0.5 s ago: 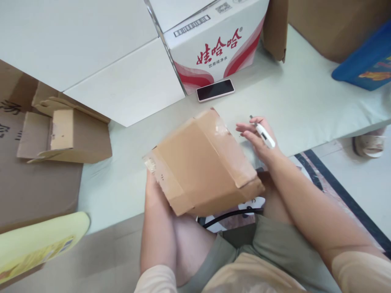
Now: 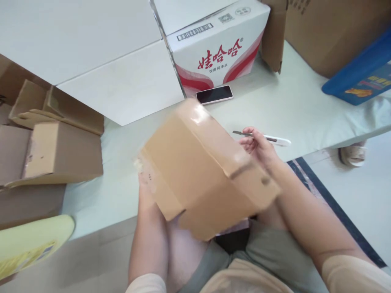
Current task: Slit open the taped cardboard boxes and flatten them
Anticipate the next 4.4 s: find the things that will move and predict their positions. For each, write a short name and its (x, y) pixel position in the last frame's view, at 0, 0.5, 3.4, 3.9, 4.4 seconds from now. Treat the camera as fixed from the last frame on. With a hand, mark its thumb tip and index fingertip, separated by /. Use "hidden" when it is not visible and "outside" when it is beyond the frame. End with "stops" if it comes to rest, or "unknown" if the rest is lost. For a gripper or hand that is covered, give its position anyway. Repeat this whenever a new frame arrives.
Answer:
white utility knife: (269, 139) (256, 150) (228, 174) (260, 125) (320, 33)
small brown cardboard box: hidden (188, 139) (200, 160) (228, 115) (274, 41)
right hand: (248, 132)/(242, 136) (233, 146)/(232, 143) (221, 168)/(214, 169) unknown

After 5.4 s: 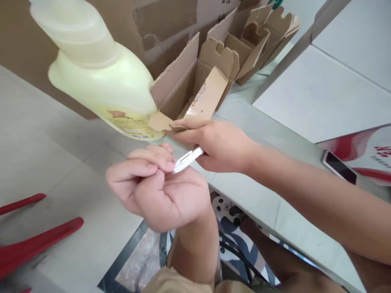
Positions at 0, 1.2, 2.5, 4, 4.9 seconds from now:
white utility knife: (188, 160) outside outside outside outside
small brown cardboard box with torn patch: (191, 91) outside outside outside outside
left hand: (156, 171)/(162, 189) (361, 186)/(329, 181) (321, 193)/(299, 188) (361, 221)/(347, 202) (358, 214)/(339, 194)
right hand: (190, 150)/(173, 150) (374, 240)/(379, 221) outside outside outside

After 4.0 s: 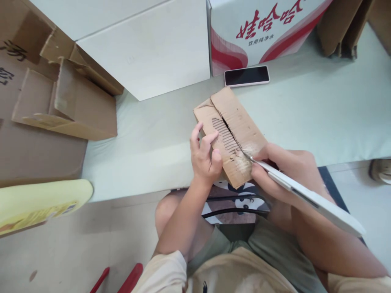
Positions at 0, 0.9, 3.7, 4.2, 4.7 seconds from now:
white utility knife: (302, 194) (354, 187) (292, 145) outside (256, 147)
small brown cardboard box with torn patch: (231, 134) (234, 139) (203, 115) outside outside
left hand: (217, 150)/(216, 134) (211, 146)/(209, 133) (158, 129)/(166, 126) (150, 142)/(159, 138) (143, 140)/(152, 139)
right hand: (257, 166)/(260, 169) (319, 159)/(325, 169) (267, 138)/(258, 134) outside unknown

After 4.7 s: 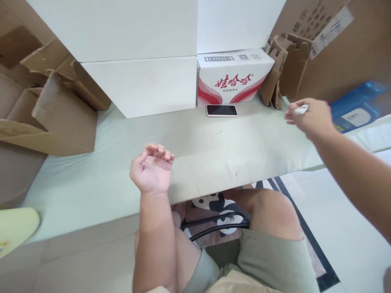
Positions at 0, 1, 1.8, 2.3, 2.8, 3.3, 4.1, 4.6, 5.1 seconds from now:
white utility knife: (239, 154) outside (252, 177) (261, 204) (265, 179) (275, 195) (242, 177) (232, 211) (247, 194)
small brown cardboard box: (54, 120) (39, 138) (200, 157) (204, 166) (206, 165) (204, 177) (185, 146) (185, 151) (200, 163)
left hand: (147, 151)/(154, 151) (15, 225)/(31, 223) (158, 150)/(156, 144) (177, 154)/(163, 144) (159, 166)/(165, 158) (176, 158)/(181, 152) (137, 151)/(141, 146) (153, 152)/(163, 160) (180, 154)/(181, 143)

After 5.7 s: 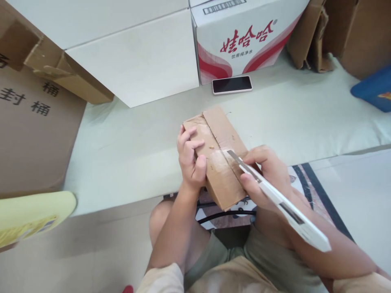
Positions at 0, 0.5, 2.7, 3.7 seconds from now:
white utility knife: (283, 203) (262, 195) (263, 147) (277, 139)
small brown cardboard box: (217, 156) (219, 155) hidden (215, 125)
right hand: (237, 170)/(241, 165) (233, 167)/(233, 167) (242, 150)/(244, 137) (254, 132)/(270, 128)

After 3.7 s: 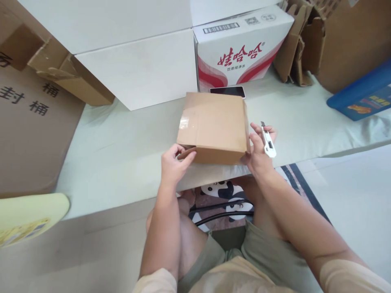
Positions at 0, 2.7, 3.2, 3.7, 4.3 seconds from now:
white utility knife: (268, 141) hidden hidden (260, 150) (259, 146)
small brown cardboard box: (214, 128) hidden hidden (197, 149) (183, 116)

